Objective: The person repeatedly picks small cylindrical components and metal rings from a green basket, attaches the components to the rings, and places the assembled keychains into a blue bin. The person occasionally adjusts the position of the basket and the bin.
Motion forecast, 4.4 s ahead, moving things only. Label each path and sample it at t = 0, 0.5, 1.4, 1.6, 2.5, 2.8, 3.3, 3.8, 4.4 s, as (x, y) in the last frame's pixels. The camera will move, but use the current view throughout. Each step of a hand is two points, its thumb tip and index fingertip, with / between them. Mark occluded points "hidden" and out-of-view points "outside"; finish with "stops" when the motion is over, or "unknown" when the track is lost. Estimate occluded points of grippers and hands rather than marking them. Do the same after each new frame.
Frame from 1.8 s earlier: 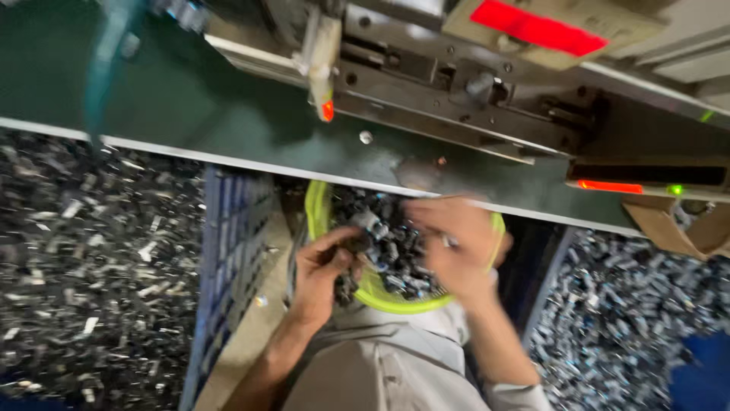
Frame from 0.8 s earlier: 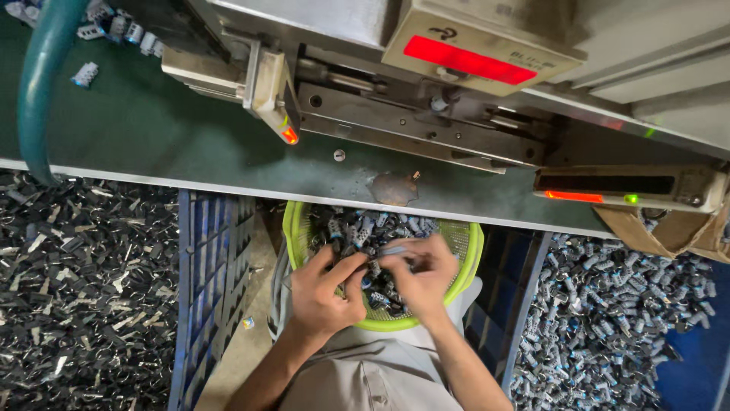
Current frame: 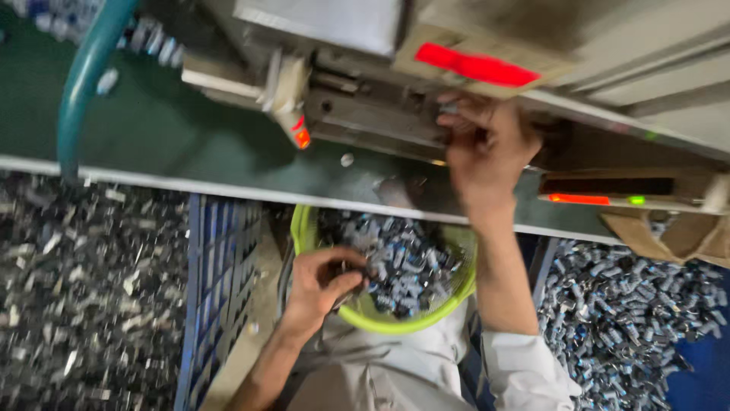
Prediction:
small grey-blue cylindrical component: hidden (373, 266) (484, 217) (450, 105) (450, 114) (450, 114) hidden hidden hidden
small grey-blue cylindrical component: hidden hidden hidden hidden (381, 269) (387, 266) (406, 253) (458, 107) (456, 110)
bunch of dark metal ring clips: (340, 277) (338, 270) (341, 287) (344, 284) (352, 274) (352, 276) (350, 269) (349, 264) (342, 269)
left hand: (359, 278)/(362, 266) (357, 274)/(360, 251) (367, 284)/(373, 276) (371, 278)/(382, 259) (377, 284)/(365, 242) (367, 271)/(366, 258) (348, 276)/(368, 253) (357, 270)/(367, 252) (364, 271)/(346, 236)
right hand: (461, 102)/(461, 95) (380, 269)/(379, 259) (493, 206)/(524, 211) (475, 113)/(475, 113) (390, 263)/(392, 254) (397, 264)/(403, 256) (403, 256)/(419, 248) (482, 111)/(477, 107) (382, 255)/(381, 250)

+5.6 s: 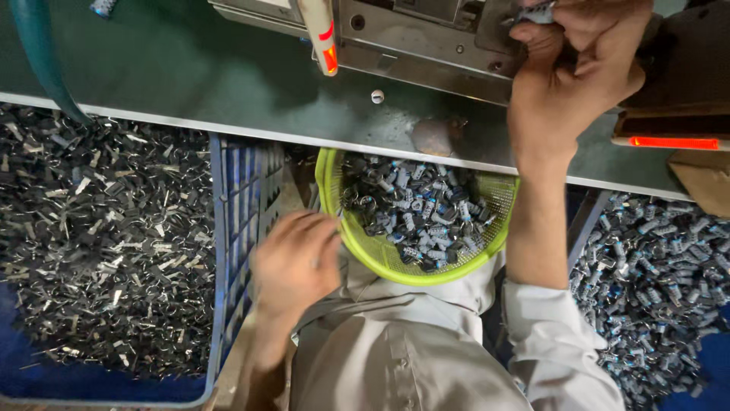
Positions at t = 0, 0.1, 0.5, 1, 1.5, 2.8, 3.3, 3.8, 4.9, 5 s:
small grey-blue cylindrical component: (536, 14) (533, 16) (491, 27) (491, 27) hidden hidden hidden hidden hidden hidden
small grey-blue cylindrical component: hidden hidden hidden hidden (468, 172) (504, 27) (504, 27) hidden hidden hidden
small grey-blue cylindrical component: hidden hidden hidden hidden hidden (411, 209) (479, 203) outside (507, 18) (507, 18)
left hand: (333, 236)/(330, 222) (360, 219)/(358, 200) (367, 193)/(378, 184) (400, 233)/(401, 217) (384, 224)/(378, 216) (397, 213)/(394, 200) (360, 235)/(365, 219) (404, 185)/(406, 174) (438, 203)/(435, 196) (436, 214)/(434, 205)
right hand: (541, 11)/(576, 6) (534, 14)/(563, 10) (494, 134)/(487, 130) (417, 231)/(422, 226) (469, 170)/(491, 167) (417, 207)/(434, 195) (472, 204)/(495, 189) (560, 13)/(579, 10) (449, 200)/(477, 193) (456, 194)/(482, 182)

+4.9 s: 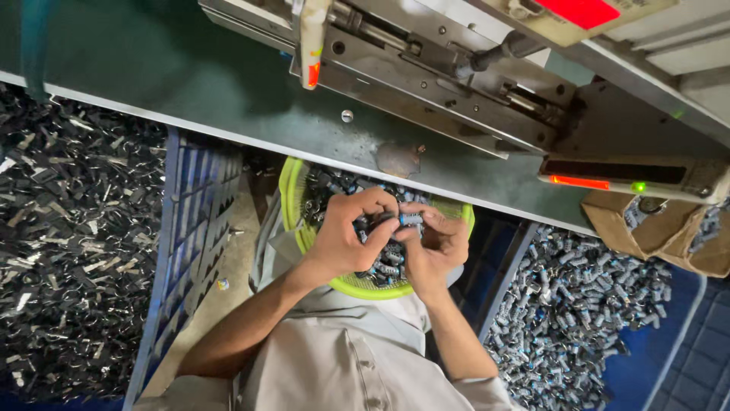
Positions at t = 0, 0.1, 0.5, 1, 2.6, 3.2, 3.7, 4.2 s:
small grey-blue cylindrical component: (411, 219) (419, 214) (490, 124) (461, 73) (481, 63) (455, 76) stops
left hand: (395, 222)/(393, 216) (393, 232)/(392, 223) (355, 204)/(362, 209) (347, 214)/(348, 217) outside outside (186, 82)/(179, 47) (378, 229)/(388, 203)
right hand: (405, 221)/(430, 217) (412, 217)/(436, 208) (487, 120)/(518, 117) (489, 106)/(476, 97) (491, 62)/(501, 65) (472, 82)/(472, 72) (452, 198)/(445, 180) (391, 221)/(391, 219)

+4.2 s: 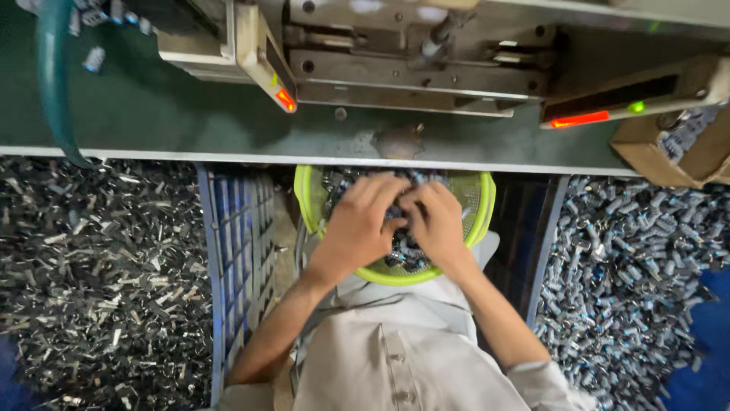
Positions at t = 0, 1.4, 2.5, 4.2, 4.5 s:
left hand: (396, 216)/(399, 188) (412, 223)/(406, 195) (388, 227)/(386, 217) unknown
right hand: (411, 206)/(409, 203) (424, 198)/(418, 198) (409, 226)/(418, 220) unknown

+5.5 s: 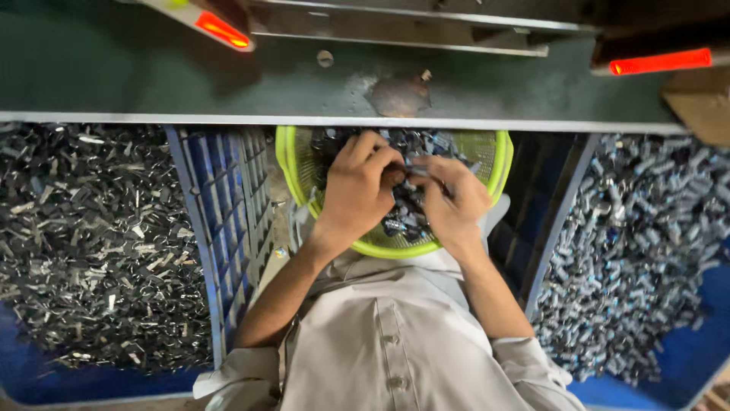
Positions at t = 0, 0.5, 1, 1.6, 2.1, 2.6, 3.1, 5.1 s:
small grey-blue cylindrical component: hidden hidden hidden (398, 172) (440, 144) hidden hidden hidden
left hand: (393, 172)/(395, 160) (366, 162)/(373, 159) (370, 168)/(367, 169) (388, 181)/(381, 163) (370, 178)/(373, 157) (380, 196)/(382, 173) (364, 193)/(374, 185) (382, 182)/(389, 170)
right hand: (432, 172)/(433, 166) outside (493, 27)/(496, 16) (412, 169)/(403, 157) (447, 133)/(476, 131) outside unknown

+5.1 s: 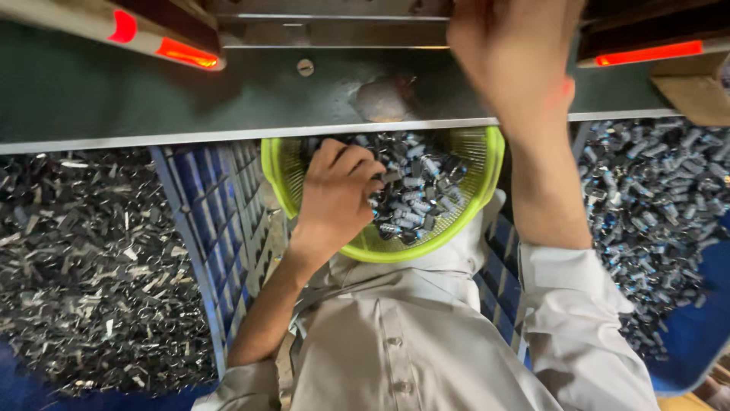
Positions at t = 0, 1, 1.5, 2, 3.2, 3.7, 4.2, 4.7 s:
left hand: (373, 186)/(379, 174) (372, 188)/(371, 176) (352, 197)/(363, 178) (336, 208)/(348, 191) (269, 233)/(257, 223) outside outside outside

